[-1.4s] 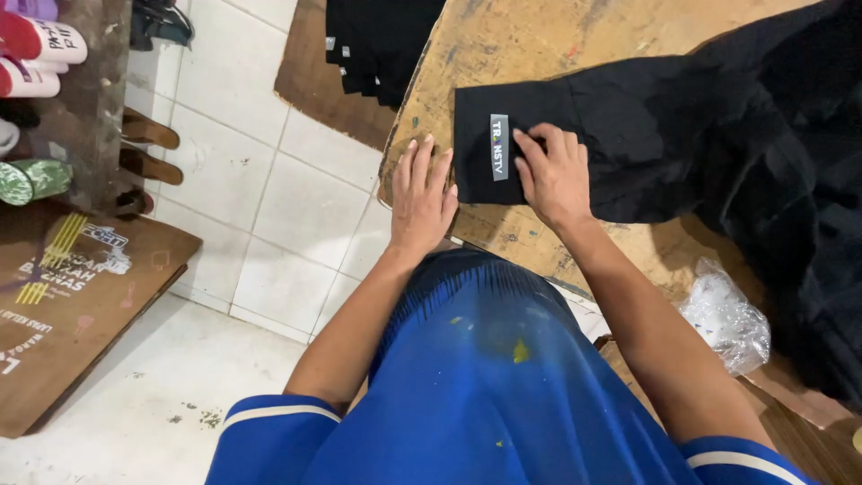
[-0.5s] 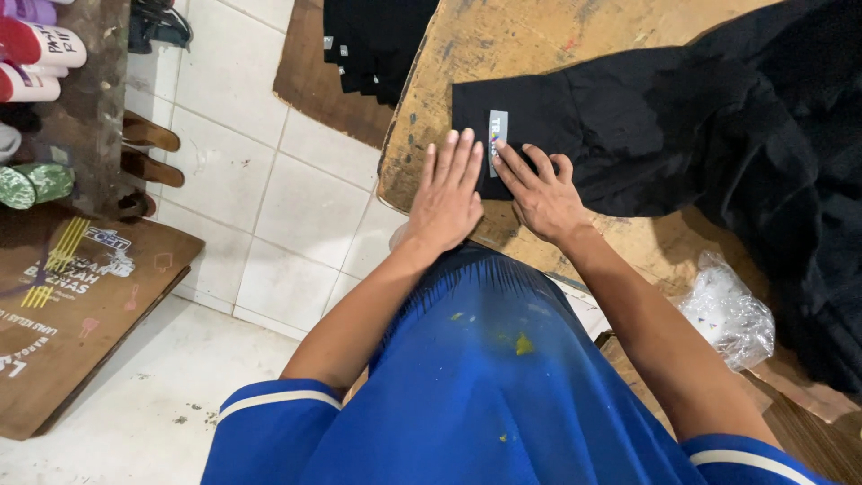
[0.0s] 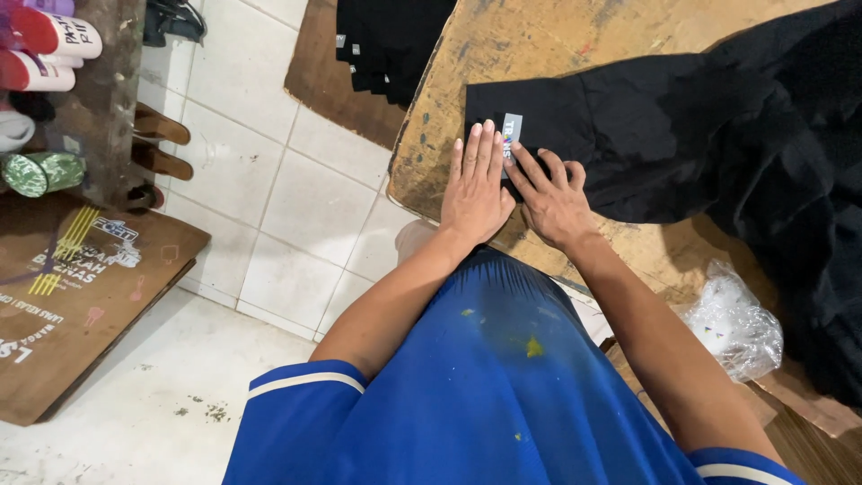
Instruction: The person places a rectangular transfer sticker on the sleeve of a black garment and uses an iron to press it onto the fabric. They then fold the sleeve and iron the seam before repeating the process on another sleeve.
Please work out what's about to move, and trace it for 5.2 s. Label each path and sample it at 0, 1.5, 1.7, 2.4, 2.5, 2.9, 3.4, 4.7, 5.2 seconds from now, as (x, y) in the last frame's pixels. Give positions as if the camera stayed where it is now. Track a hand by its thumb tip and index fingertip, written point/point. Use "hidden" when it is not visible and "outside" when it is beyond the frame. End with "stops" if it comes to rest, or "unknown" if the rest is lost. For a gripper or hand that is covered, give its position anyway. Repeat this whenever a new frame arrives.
left hand: (505, 192)/(499, 135) (455, 193)/(453, 152) (480, 194)/(488, 156) (491, 185)/(514, 153) (491, 185)/(515, 154) (492, 189)/(514, 160) (492, 190)/(512, 162) (453, 217)/(457, 182) (470, 227)/(483, 193)
right hand: (527, 193)/(506, 162) (531, 197)/(510, 163) (530, 198)/(510, 165) (531, 208)/(514, 173) (533, 206)/(513, 172) (531, 209)/(513, 174) (528, 203)/(515, 176) (519, 166)/(522, 127) (519, 166)/(522, 126)

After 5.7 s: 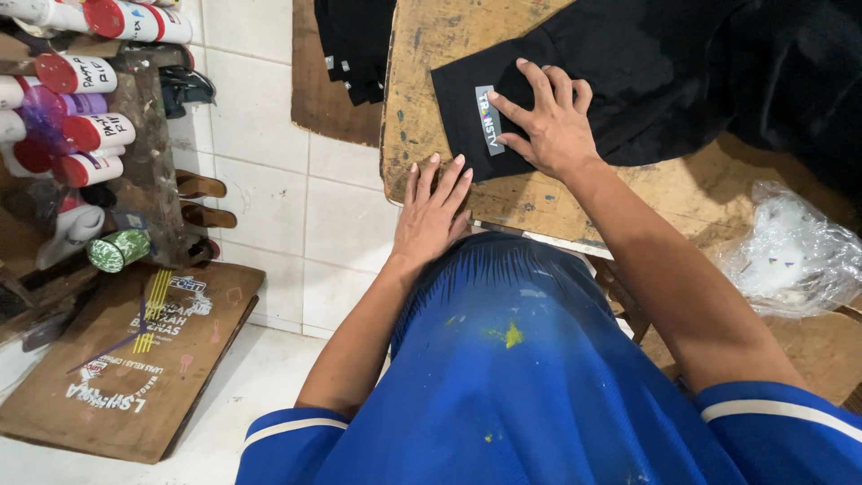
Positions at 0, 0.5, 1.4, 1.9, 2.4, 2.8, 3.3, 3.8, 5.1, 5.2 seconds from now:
clothes iron: hidden hidden hidden hidden hidden (729, 427) (729, 427) (741, 425) (526, 216) (528, 214)
left hand: (467, 210)/(470, 173) (467, 209)/(470, 172) (464, 210)/(469, 173) (479, 132)/(487, 106) (487, 133)/(484, 107) (487, 133)/(485, 108) (494, 135)/(493, 113) (490, 136)/(486, 112) (493, 132)/(484, 104) (492, 132)/(484, 103)
right hand: (502, 136)/(493, 95) (502, 137)/(492, 96) (502, 138)/(492, 97) (504, 138)/(494, 96) (505, 141)/(493, 96) (568, 238)/(584, 208) (683, 415)/(688, 402) (725, 418)/(741, 430) (524, 202)/(558, 210) (527, 202)/(560, 206)

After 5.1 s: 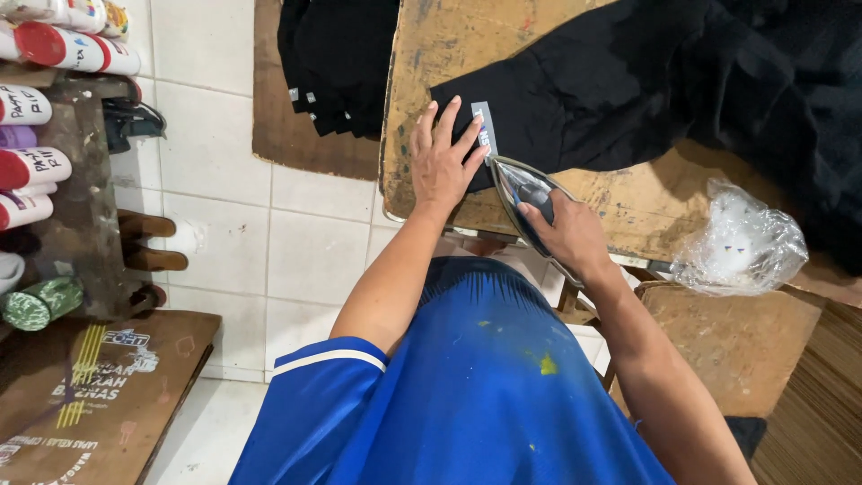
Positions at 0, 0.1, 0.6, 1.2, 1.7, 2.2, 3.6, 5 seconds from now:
clothes iron: (539, 213) (539, 212) (543, 188) (533, 142) (535, 144) (521, 156) (534, 158) (539, 184)
left hand: (489, 145)/(480, 119) (488, 145)/(479, 118) (488, 146)/(480, 119) (491, 142)/(483, 116) (491, 144)/(483, 118) (457, 166)/(447, 135) (461, 156)/(438, 119) (461, 155)/(438, 119)
right hand: (524, 207)/(551, 214) (525, 207)/(551, 211) (540, 192)/(565, 195) (524, 151)/(553, 154) (521, 150)/(552, 150) (514, 153)/(538, 155) (526, 174)/(551, 171) (527, 202)/(551, 196)

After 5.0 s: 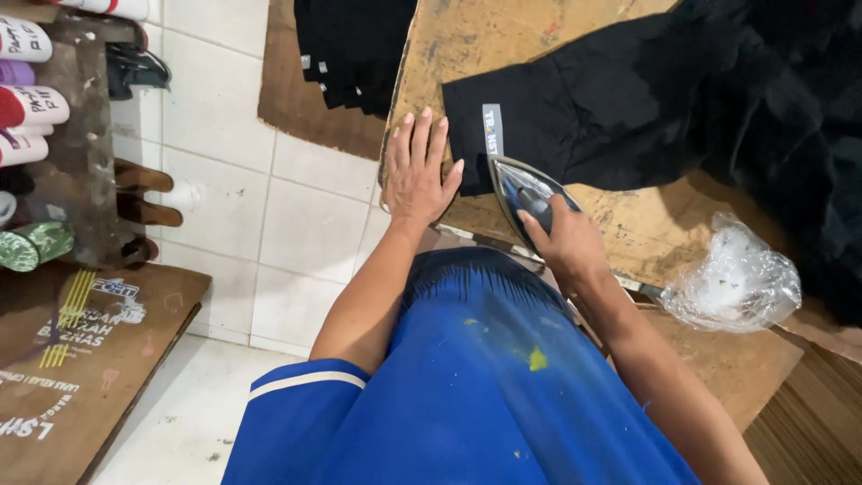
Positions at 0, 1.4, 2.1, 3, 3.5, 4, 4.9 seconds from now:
black garment with sleeve: (692, 94) (692, 94) (692, 94) (692, 94) (692, 94) (719, 106) (724, 93)
clothes iron: (536, 205) (510, 153) (515, 186) outside (711, 468) (699, 443) (699, 443)
left hand: (462, 160)/(443, 120) (461, 157)/(444, 117) (462, 166)/(443, 125) (472, 296)/(475, 276) (446, 219)/(442, 194) (454, 141)/(442, 135) (467, 148)/(461, 116)
right hand: (524, 216)/(549, 212) (513, 164)/(542, 167) (512, 182)/(540, 183) (748, 461)/(736, 437) (673, 443)/(669, 436) (610, 245)/(613, 240) (704, 105)/(726, 110)

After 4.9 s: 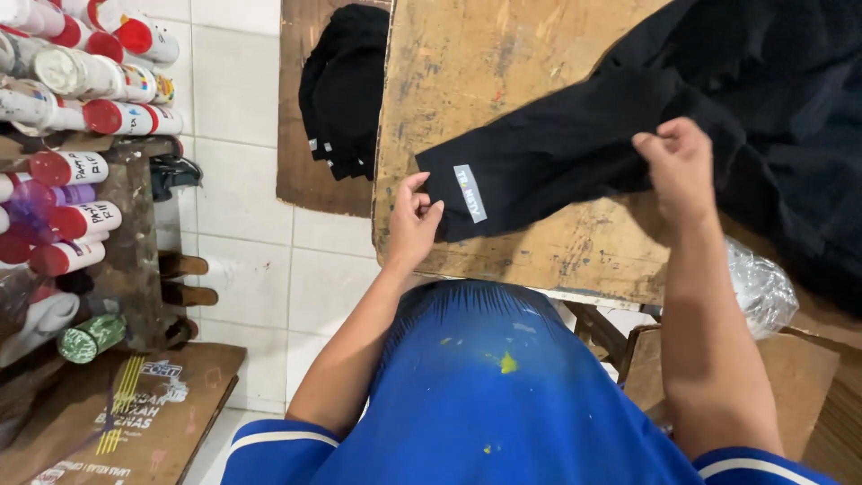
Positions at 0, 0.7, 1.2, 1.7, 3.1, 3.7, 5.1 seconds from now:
rectangular transfer sticker: (470, 193) (472, 228) (296, 216) (91, 203) hidden hidden hidden
black garment with sleeve: (660, 121) (722, 152) (387, 243) (168, 52) (336, 101) stops
black garment with sleeve: hidden (809, 136) (809, 136) (809, 136) (809, 136) (809, 136) outside
left hand: (437, 204)/(428, 179) (405, 281)/(409, 269) outside (4, 277)/(6, 262) (355, 225)/(328, 200) (482, 243)/(453, 200) (489, 249)/(453, 205)
right hand: (640, 136)/(659, 137) (818, 166)/(805, 162) unknown

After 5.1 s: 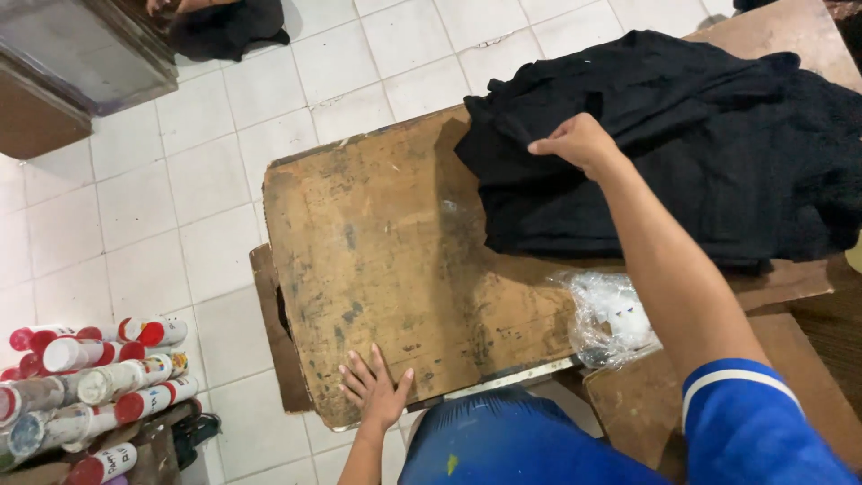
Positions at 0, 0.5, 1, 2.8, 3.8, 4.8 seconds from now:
black garment with sleeve: (660, 148) (599, 149) (517, 149) (454, 236) (456, 235) (468, 229)
left hand: (411, 368)/(372, 346) (363, 382)/(355, 360) (272, 370)/(281, 335) (193, 404)/(203, 391) (336, 351)/(333, 352) (342, 356)/(335, 354)

